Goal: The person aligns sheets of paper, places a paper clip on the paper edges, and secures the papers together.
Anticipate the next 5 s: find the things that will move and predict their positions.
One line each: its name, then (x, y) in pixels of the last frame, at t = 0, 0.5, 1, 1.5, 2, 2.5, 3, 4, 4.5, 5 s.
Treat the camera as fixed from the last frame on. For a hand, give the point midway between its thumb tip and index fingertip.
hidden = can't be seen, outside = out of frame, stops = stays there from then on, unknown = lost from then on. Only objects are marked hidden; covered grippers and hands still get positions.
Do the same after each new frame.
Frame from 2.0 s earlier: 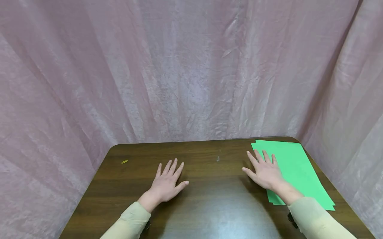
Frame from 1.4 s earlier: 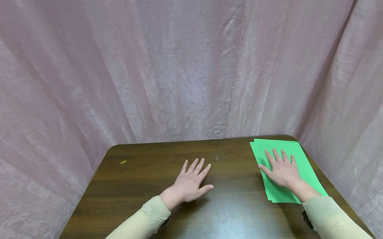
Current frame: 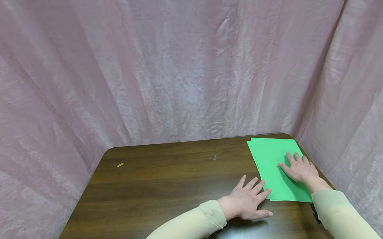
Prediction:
stack of green paper sheets: (285, 168) (284, 168) (282, 169) (277, 169) (269, 170) (261, 170) (252, 172) (228, 177) (221, 178) (212, 178)
left hand: (270, 201) (274, 204) (272, 204) (268, 204) (261, 206) (253, 207) (241, 209) (214, 188) (205, 189) unknown
right hand: (282, 158) (280, 161) (277, 161) (273, 162) (267, 163) (259, 164) (253, 167) (230, 173) (224, 174) (224, 180)

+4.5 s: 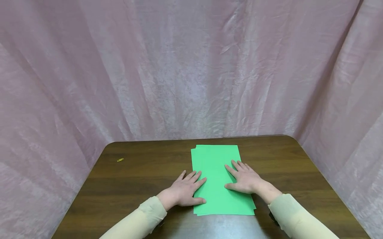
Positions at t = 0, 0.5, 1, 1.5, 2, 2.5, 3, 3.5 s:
stack of green paper sheets: (220, 178) (212, 178) (207, 178) (204, 178) (202, 177) stops
right hand: (223, 174) (223, 180) (221, 185) (219, 184) (216, 183) (215, 181) (219, 166) (231, 167)

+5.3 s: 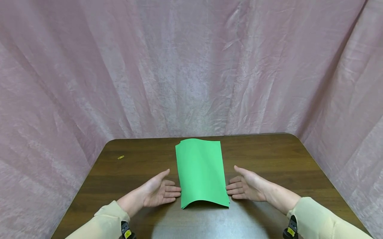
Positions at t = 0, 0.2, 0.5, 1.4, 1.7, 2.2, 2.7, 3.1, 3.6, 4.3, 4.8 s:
left hand: (171, 177) (173, 177) (175, 178) (181, 180) (181, 179) (184, 177) (182, 178) (182, 179) (181, 181) (182, 178) (182, 173)
right hand: (230, 175) (229, 175) (228, 175) (228, 176) (227, 176) (228, 176) (228, 177) (226, 178) (222, 171) (221, 177) (222, 177)

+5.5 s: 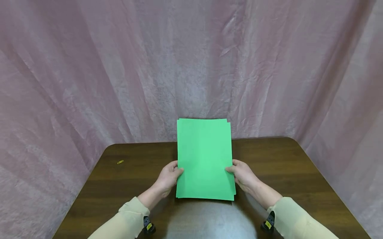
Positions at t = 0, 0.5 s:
stack of green paper sheets: (205, 159) (205, 145)
left hand: (182, 165) (181, 155)
right hand: (225, 164) (223, 154)

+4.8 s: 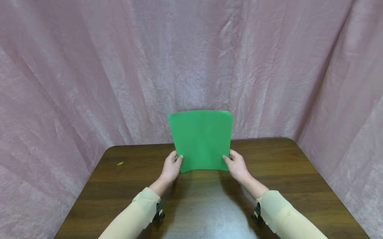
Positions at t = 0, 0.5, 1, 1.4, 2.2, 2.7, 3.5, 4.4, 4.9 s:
left hand: (182, 154) (181, 153) (181, 154) (181, 155) (177, 135) (179, 129) (179, 130) (182, 133) (182, 134)
right hand: (220, 154) (221, 154) (220, 155) (220, 156) (220, 156) (220, 156) (222, 140) (222, 130) (222, 118)

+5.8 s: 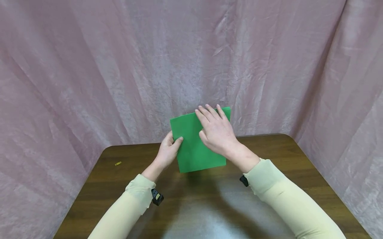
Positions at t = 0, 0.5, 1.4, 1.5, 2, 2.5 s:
left hand: (182, 133) (181, 133) (183, 140) (183, 143) (184, 147) (184, 147)
right hand: (198, 119) (223, 112) (221, 141) (220, 142) (219, 147) (218, 146)

